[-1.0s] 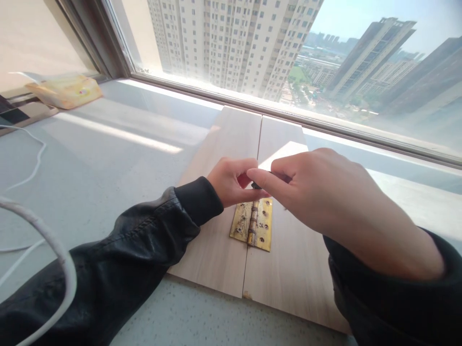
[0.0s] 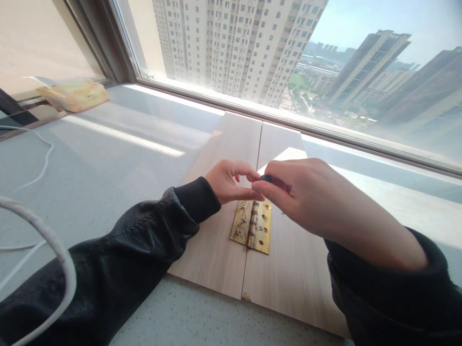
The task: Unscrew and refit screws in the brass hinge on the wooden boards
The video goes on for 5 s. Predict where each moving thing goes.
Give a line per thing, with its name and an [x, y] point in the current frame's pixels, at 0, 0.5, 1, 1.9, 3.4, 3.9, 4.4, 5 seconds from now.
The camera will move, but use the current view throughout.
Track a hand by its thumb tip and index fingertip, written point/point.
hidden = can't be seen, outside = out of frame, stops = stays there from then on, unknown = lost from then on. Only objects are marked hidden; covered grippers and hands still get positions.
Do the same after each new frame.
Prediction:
black-handled screwdriver: [265, 181] [264, 180] [260, 179] [255, 185] [252, 196] [259, 185] [263, 178] [263, 195]
left hand: [265, 199]/[260, 189] [261, 196]/[264, 190] [266, 197]/[264, 188] [269, 198]/[262, 189] [244, 148]/[250, 163] [252, 173]/[255, 171] [268, 186]/[273, 181] [269, 203]/[271, 188]
right hand: [259, 183]/[279, 196] [261, 183]/[270, 191] [256, 171]/[279, 191] [252, 157]/[249, 174] [267, 171]/[261, 191] [267, 177]/[280, 165] [274, 175]/[286, 157] [269, 173]/[267, 187]

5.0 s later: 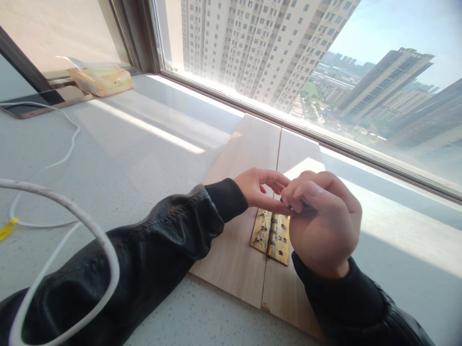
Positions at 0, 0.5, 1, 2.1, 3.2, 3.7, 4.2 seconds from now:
black-handled screwdriver: [290, 205] [293, 197] [286, 202] [283, 203] [284, 195] [287, 193] [285, 200]
left hand: [293, 212]/[293, 197] [293, 207]/[289, 203] [291, 211]/[288, 202] [293, 217]/[288, 209] [290, 203]/[291, 200] [292, 204]/[295, 199] [293, 214]/[290, 208]
right hand: [305, 184]/[304, 198] [313, 169]/[308, 180] [312, 170]/[305, 198] [294, 174]/[299, 201] [317, 157]/[306, 184] [313, 165]/[309, 185] [311, 170]/[305, 192]

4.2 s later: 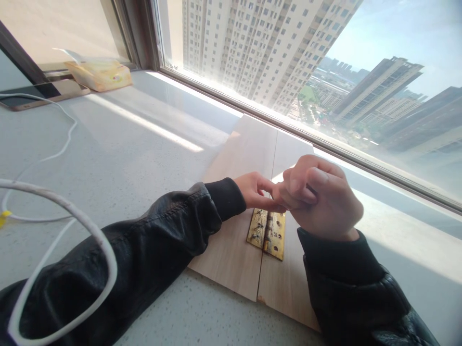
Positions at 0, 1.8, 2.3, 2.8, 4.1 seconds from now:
black-handled screwdriver: [281, 198] [285, 191] [280, 189] [281, 186] [284, 188]
left hand: [288, 212]/[286, 206] [291, 204]/[289, 196] [292, 204]/[287, 193] [291, 201]/[283, 189] [291, 202]/[287, 191]
right hand: [305, 169]/[300, 190] [299, 158]/[293, 176] [281, 174]/[305, 200] [285, 179]/[305, 196] [288, 185]/[288, 193]

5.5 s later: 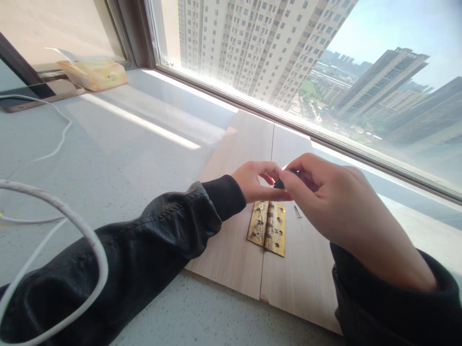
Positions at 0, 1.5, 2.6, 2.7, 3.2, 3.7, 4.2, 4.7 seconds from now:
black-handled screwdriver: [281, 183] [309, 189] [283, 194] [283, 196] [285, 195] [286, 191] [284, 185] [280, 184]
left hand: [294, 198]/[286, 187] [271, 202]/[264, 200] [269, 201]/[265, 199] [269, 199]/[269, 199] [285, 206]/[292, 206] [291, 203]/[289, 195] [290, 200]/[287, 191] [289, 202]/[287, 191]
right hand: [286, 176]/[288, 185] [331, 180]/[319, 185] [285, 183]/[300, 196] [285, 186]/[297, 197] [291, 193]/[284, 196] [288, 175]/[321, 208] [288, 187]/[312, 205] [274, 194]/[293, 211]

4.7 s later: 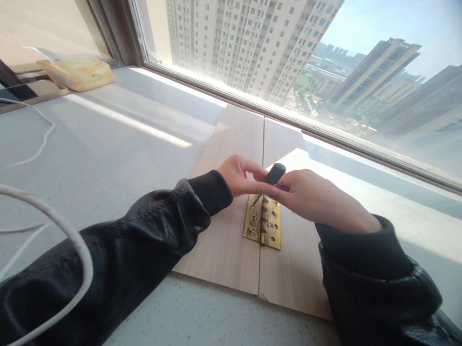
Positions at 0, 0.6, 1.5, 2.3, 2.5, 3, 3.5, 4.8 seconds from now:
black-handled screwdriver: [271, 178] [269, 176] [270, 177] [276, 184] [273, 186] [275, 185] [279, 187] [271, 188]
left hand: [279, 194]/[278, 185] [276, 192]/[274, 184] [280, 198]/[263, 185] [282, 201]/[276, 193] [285, 203]/[274, 191] [288, 200]/[277, 188] [285, 204]/[288, 198] [285, 206]/[277, 195]
right hand: [266, 188]/[285, 203] [265, 190]/[268, 199] [284, 167]/[295, 185] [280, 182]/[293, 196] [277, 170]/[298, 192] [268, 170]/[300, 202] [274, 194]/[295, 199] [270, 176]/[302, 207]

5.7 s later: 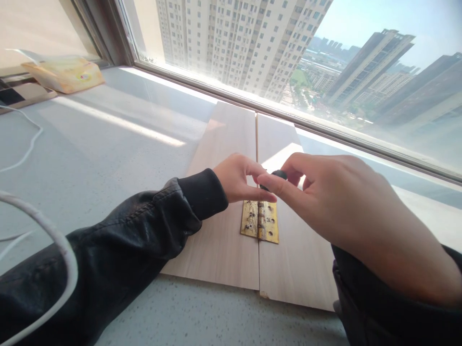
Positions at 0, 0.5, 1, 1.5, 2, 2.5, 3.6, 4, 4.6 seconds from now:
black-handled screwdriver: [269, 183] [271, 191] [270, 187] [274, 187] [269, 191] [270, 197] [276, 186] [272, 185] [279, 181]
left hand: [279, 202]/[272, 194] [284, 207]/[281, 199] [285, 203]/[275, 194] [280, 205]/[280, 202] [283, 211]/[275, 203] [281, 214]/[283, 210] [280, 202]/[280, 198] [284, 200]/[277, 191] [285, 202]/[277, 196]
right hand: [269, 178]/[293, 193] [270, 184]/[304, 203] [266, 174]/[299, 192] [275, 192]/[293, 201] [267, 181]/[308, 209] [275, 203]/[290, 206] [277, 191]/[287, 195] [269, 174]/[305, 200] [266, 182]/[292, 192]

